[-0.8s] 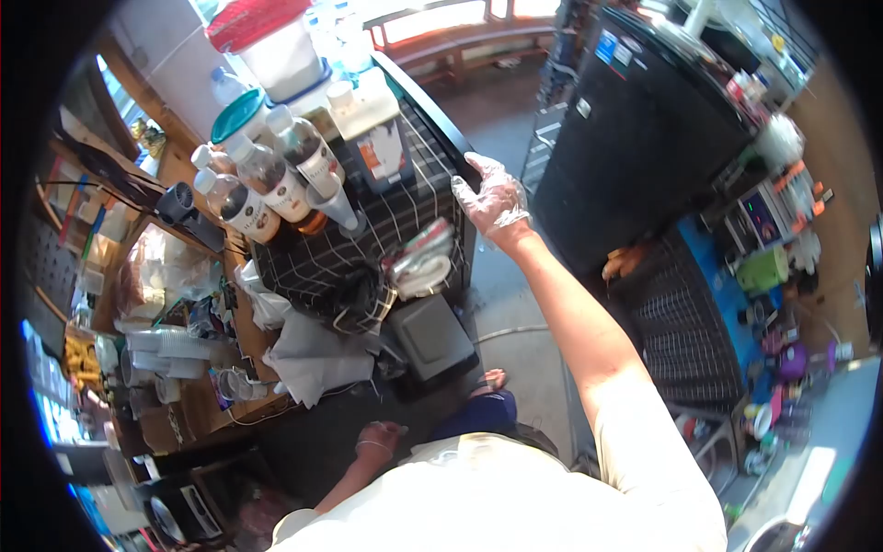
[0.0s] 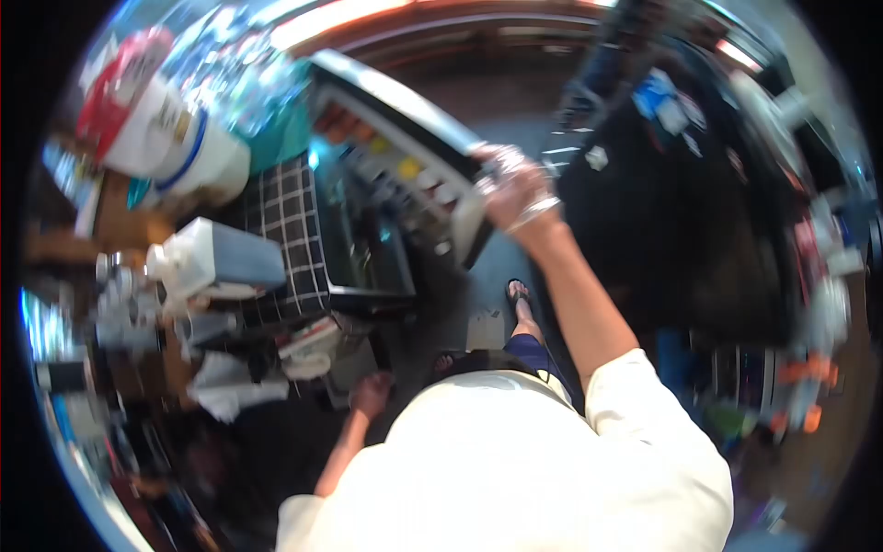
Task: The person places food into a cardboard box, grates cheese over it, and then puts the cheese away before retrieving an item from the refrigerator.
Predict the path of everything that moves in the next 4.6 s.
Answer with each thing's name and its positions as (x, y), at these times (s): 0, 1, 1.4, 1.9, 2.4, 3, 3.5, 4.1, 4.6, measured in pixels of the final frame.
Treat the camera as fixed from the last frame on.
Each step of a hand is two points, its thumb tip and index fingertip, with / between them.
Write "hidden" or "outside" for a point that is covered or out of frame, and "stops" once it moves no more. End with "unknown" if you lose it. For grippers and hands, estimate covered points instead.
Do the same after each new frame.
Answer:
mini refrigerator door: (400, 152) (453, 173) (451, 157) (448, 138) (445, 120) (438, 90) (444, 89) (429, 67) (429, 67)
translucent freezer compartment flap: hidden (305, 222) (309, 224) (315, 221) (353, 208) (334, 212) (329, 203) (316, 195) (320, 205)
left hand: (389, 379)/(387, 379) (368, 267)/(353, 269) (360, 272)/(343, 272) (365, 269)/(350, 268) (430, 218)/(421, 219) (415, 234)/(402, 236) (356, 234)/(345, 255) (353, 251)/(338, 259) (359, 252)/(340, 258)
right hand: (490, 176)/(479, 155) (518, 67)/(523, 55) (533, 93)/(537, 83) (538, 97)/(540, 88) (525, 48)/(525, 41) outside (498, 12)/(505, 4) (298, 164)/(299, 164) (295, 146)/(294, 147)

